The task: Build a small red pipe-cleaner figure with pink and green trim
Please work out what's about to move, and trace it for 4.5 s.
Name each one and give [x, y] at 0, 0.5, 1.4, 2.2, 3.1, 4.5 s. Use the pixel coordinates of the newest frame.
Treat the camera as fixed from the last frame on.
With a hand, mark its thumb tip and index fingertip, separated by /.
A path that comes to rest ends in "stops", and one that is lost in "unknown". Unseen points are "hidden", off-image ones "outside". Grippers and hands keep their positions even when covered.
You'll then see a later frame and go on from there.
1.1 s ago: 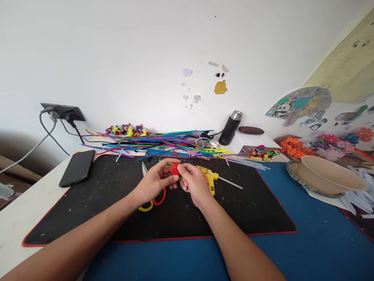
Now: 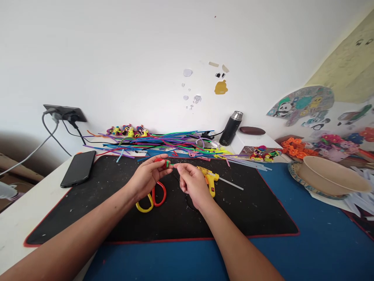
red pipe-cleaner figure with green trim: [163, 162] [168, 164] [169, 165] [169, 165] stops
left hand: [167, 160]/[168, 156] [174, 165]/[170, 162] [177, 167]/[171, 166] [176, 166]/[171, 166] [177, 165]/[172, 165] [177, 166]/[173, 162]
right hand: [177, 164]/[174, 168] [180, 164]/[177, 166] [177, 169]/[179, 172] stops

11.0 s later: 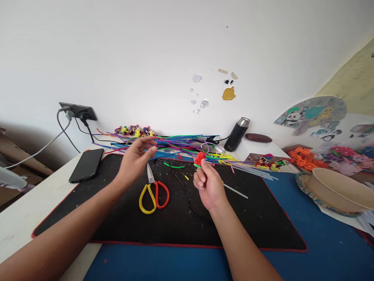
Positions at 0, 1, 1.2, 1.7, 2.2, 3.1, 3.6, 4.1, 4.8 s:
red pipe-cleaner figure with green trim: [200, 159] [180, 171] [180, 172] [179, 173] [179, 172] [178, 175] [179, 173] [178, 175] [177, 172]
left hand: [158, 146]/[156, 137] [181, 178]/[186, 165] [181, 180]/[185, 166] [180, 180]/[185, 168] [180, 180]/[185, 163] [178, 182]/[181, 169] [180, 180]/[186, 164] [179, 182]/[183, 168] [178, 178]/[183, 164]
right hand: [201, 159]/[205, 174] [181, 169]/[179, 177] [181, 170]/[179, 177] [180, 171]/[178, 177] [180, 170]/[179, 177] [178, 172]/[177, 178] [180, 171]/[178, 176] [179, 173]/[177, 178] [177, 173]/[176, 176]

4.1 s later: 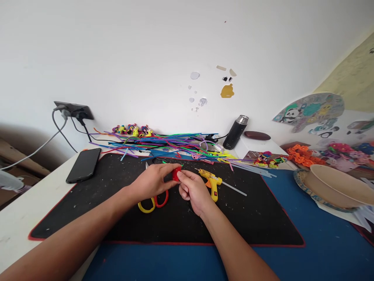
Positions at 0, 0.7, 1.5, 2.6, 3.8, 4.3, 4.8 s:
red pipe-cleaner figure with green trim: [176, 174] [176, 171] [177, 169] [173, 174] [171, 176] [171, 176] [170, 179]
left hand: [178, 181]/[182, 167] [177, 177]/[181, 163] [175, 170]/[179, 164] [171, 182]/[174, 164] [172, 181]/[175, 168] [174, 185]/[176, 166] [173, 183]/[176, 172]
right hand: [177, 171]/[176, 177] [175, 172]/[174, 175] [177, 171]/[174, 173] [171, 176]/[170, 178] [174, 174]/[175, 181] [171, 176]/[174, 183] [172, 175]/[174, 185]

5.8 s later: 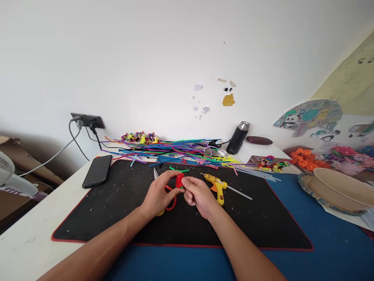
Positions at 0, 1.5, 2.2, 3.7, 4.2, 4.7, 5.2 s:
red pipe-cleaner figure with green trim: [180, 181] [180, 180] [181, 181] [180, 177] [177, 177] [175, 175] [177, 179]
left hand: [183, 187]/[182, 175] [184, 189]/[181, 167] [184, 189]/[183, 173] [180, 179]/[180, 170] [177, 176]/[179, 166] [179, 178]/[176, 171] [176, 174]/[179, 169]
right hand: [182, 178]/[182, 186] [182, 178]/[183, 185] [183, 178]/[182, 183] [184, 176]/[181, 180] [186, 174]/[183, 179] [179, 179]/[175, 181] [178, 181]/[176, 183]

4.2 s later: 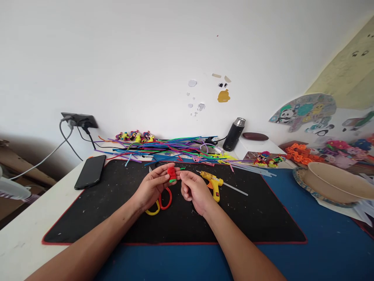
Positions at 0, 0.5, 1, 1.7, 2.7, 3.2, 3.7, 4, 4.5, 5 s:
left hand: [171, 175]/[174, 164] [174, 176]/[170, 169] [170, 172]/[174, 167] [166, 168]/[174, 170] [171, 173]/[175, 169] [175, 179]/[178, 165] [178, 179]/[172, 178] [177, 179]/[174, 180] [170, 170]/[172, 172] [178, 177]/[176, 178]
right hand: [181, 172]/[178, 177] [173, 178]/[170, 179] [172, 179]/[171, 182] [169, 182]/[169, 184] [170, 181]/[172, 186] [174, 176]/[174, 182] [176, 174]/[176, 180] [175, 176]/[176, 181] [174, 177]/[174, 183] [168, 183]/[172, 188]

